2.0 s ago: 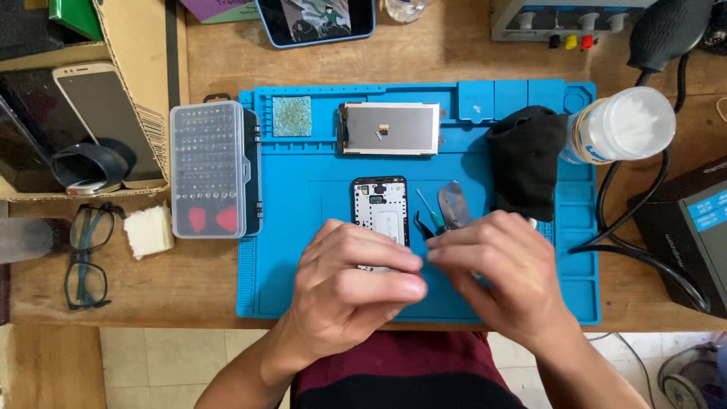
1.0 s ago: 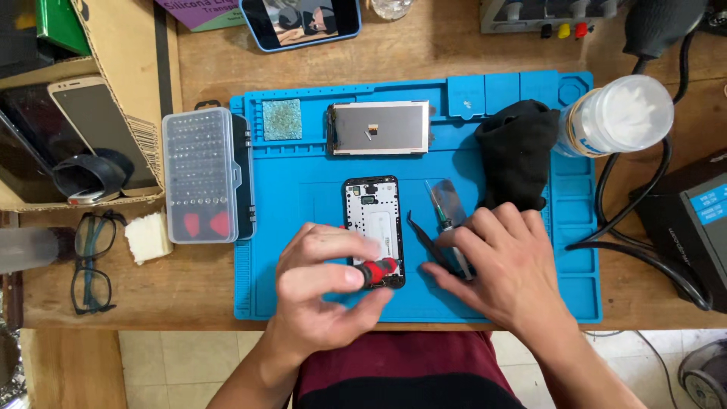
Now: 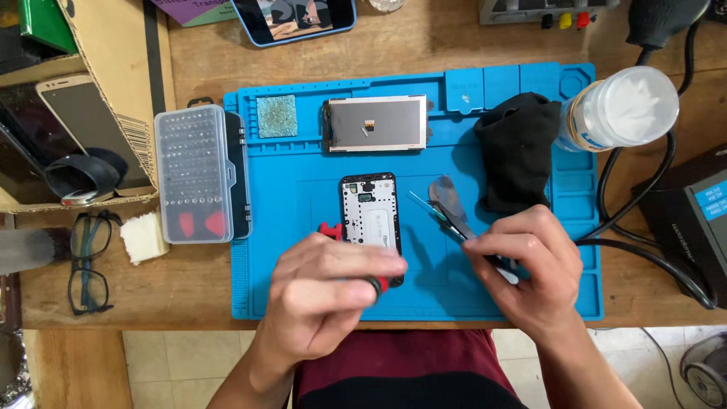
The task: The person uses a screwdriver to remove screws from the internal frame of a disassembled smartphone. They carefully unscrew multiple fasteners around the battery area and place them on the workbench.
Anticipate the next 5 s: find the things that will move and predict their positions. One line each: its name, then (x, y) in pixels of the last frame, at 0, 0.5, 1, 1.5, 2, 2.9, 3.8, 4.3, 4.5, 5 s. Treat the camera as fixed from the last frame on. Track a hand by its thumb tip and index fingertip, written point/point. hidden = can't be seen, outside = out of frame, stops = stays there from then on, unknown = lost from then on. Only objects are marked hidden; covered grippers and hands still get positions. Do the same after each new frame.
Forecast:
red and black screwdriver: (381, 283) (400, 273) (391, 273) (382, 265) (392, 267) (406, 275) (387, 272) (370, 266) (383, 264) (386, 269)
black curved tweezers: (470, 239) (472, 237) (480, 229) (503, 218) (493, 221) (480, 223) (484, 218) (479, 213) (476, 216) (466, 218)
left hand: (366, 301)/(369, 298) (398, 286)/(394, 281) (390, 279)/(377, 280) (393, 292)/(363, 276) (383, 277)/(383, 277) (395, 285)/(403, 278) (399, 293)/(378, 281) (392, 304)/(336, 280) (397, 277)/(383, 272) (391, 290)/(371, 281)
right hand: (469, 246)/(473, 243) (469, 247)/(470, 244) (475, 238)/(469, 238) (501, 229)/(498, 243) (490, 231)/(487, 236) (482, 233)/(471, 230) (484, 237)/(476, 226) (482, 232)/(476, 224) (481, 235)/(472, 225) (476, 235)/(468, 224)

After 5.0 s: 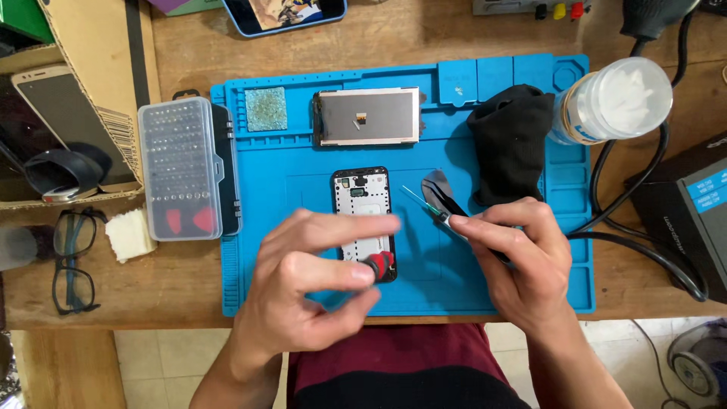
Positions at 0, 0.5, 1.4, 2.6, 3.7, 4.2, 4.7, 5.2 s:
black curved tweezers: (459, 214) (453, 215) (456, 216) (452, 221) (451, 222) (450, 222) (447, 222) (442, 221)
left hand: (383, 288)/(362, 279) (378, 290)/(369, 286) (384, 284)/(368, 269) (402, 284)/(362, 277) (408, 284)/(359, 277) (382, 279)/(367, 272) (396, 291)/(379, 288) (390, 278)/(369, 265)
right hand: (469, 230)/(461, 219) (464, 232)/(456, 219) (462, 234)/(452, 220) (456, 238)/(443, 224) (454, 240)/(441, 223) (454, 240)/(436, 222) (453, 241)/(438, 226) (450, 237)/(433, 223)

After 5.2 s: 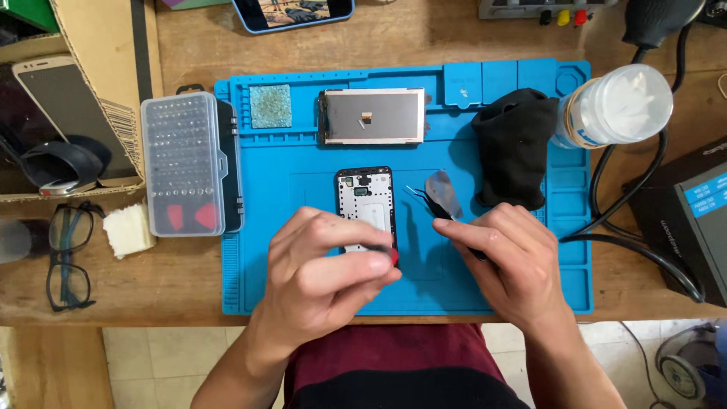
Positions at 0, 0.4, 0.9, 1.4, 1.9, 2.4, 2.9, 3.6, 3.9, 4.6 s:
red and black screwdriver: (385, 254) (389, 267) (391, 265) (392, 273) (385, 265) (397, 267) (385, 266) (397, 265) (396, 268) (391, 262)
left hand: (400, 275)/(381, 261) (406, 285)/(378, 282) (402, 291)/(379, 270) (396, 289)/(385, 288) (409, 310)/(365, 272) (391, 279)/(393, 274) (409, 296)/(361, 270) (396, 283)/(390, 276) (390, 284)/(389, 281) (390, 274)/(380, 272)

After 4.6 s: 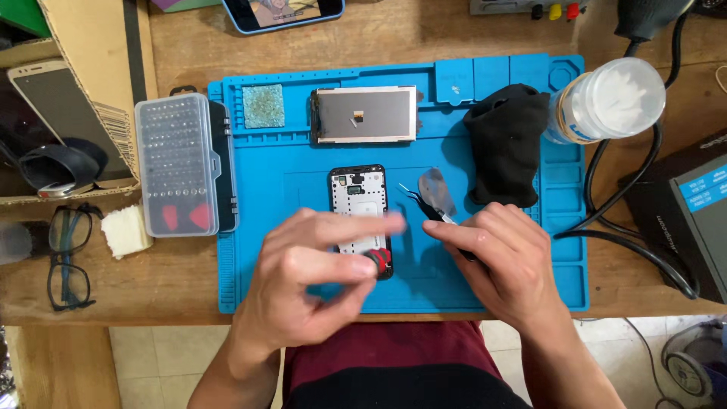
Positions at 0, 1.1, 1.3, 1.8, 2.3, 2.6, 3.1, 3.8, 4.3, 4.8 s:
red and black screwdriver: (377, 260) (372, 262) (364, 265) (371, 259) (382, 247) (369, 251) (376, 263) (364, 254) (365, 263) (408, 263)
left hand: (377, 273)/(365, 270) (378, 289)/(355, 268) (389, 277)/(338, 272) (388, 281)/(352, 261) (378, 263)/(371, 251) (381, 277)/(350, 252) (389, 277)/(363, 272) (363, 277)/(343, 258) (373, 274)/(345, 267) (404, 275)/(429, 278)

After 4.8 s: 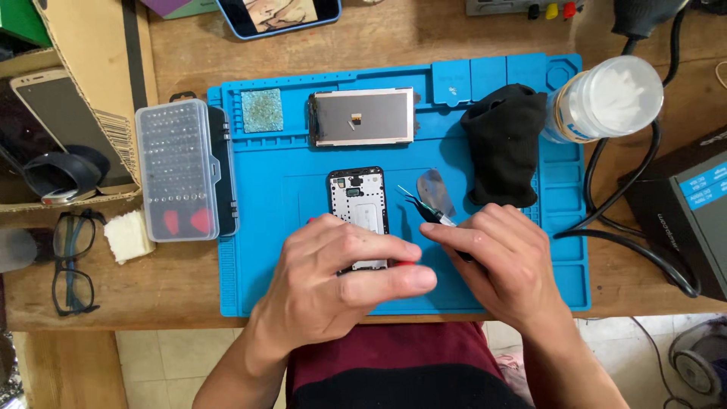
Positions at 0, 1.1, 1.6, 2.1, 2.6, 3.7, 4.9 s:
red and black screwdriver: (403, 265) (372, 260) (379, 265) (373, 263) (387, 268) (376, 267) (430, 289)
black curved tweezers: (437, 223) (435, 224) (435, 223) (435, 223) (434, 223) (434, 224) (412, 229)
left hand: (400, 277)/(425, 279) (399, 284)/(362, 271) (371, 286)/(378, 282) (376, 287)/(365, 276) (382, 278)/(382, 273) (386, 281)/(370, 277) (420, 289)/(414, 257)
right hand: (443, 242)/(426, 225) (444, 241)/(424, 223) (444, 242)/(425, 224) (445, 238)/(425, 226) (444, 239)/(424, 226) (443, 241)/(422, 226) (393, 296)/(438, 267)

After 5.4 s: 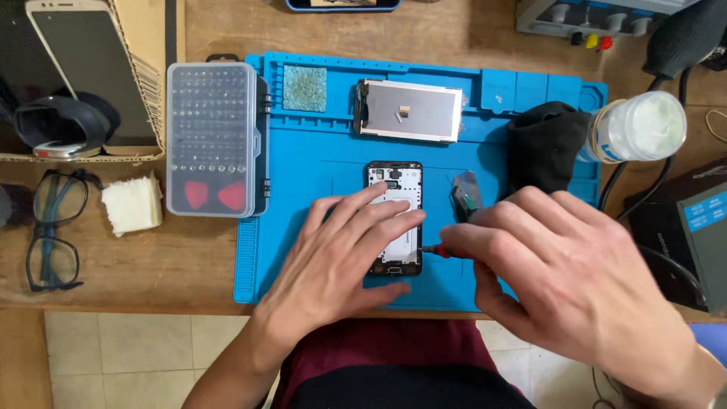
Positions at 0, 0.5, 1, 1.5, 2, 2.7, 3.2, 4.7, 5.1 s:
red and black screwdriver: (466, 251) (454, 249) (475, 246) (504, 239) (512, 231) (485, 219) (496, 225) (484, 246) (484, 246)
disassembled smartphone with white internal frame: (395, 220) (395, 220) (395, 220) (395, 220) (395, 220) (395, 220) (399, 220) (405, 239) (406, 238)
left hand: (408, 283)/(422, 215) (402, 278)/(415, 221) (401, 279)/(414, 221) (402, 278)/(407, 245) (408, 275)/(415, 254) (405, 279)/(404, 193) (410, 293)/(426, 189) (420, 301)/(431, 205) (420, 300)/(432, 205)
right hand: (469, 260)/(447, 233) (447, 256)/(478, 253) (452, 265)/(475, 231) (523, 239)/(534, 226) (523, 229)/(543, 213) (464, 210)/(478, 202) (484, 212)/(494, 205) (478, 253)/(507, 240) (475, 252)/(505, 242)

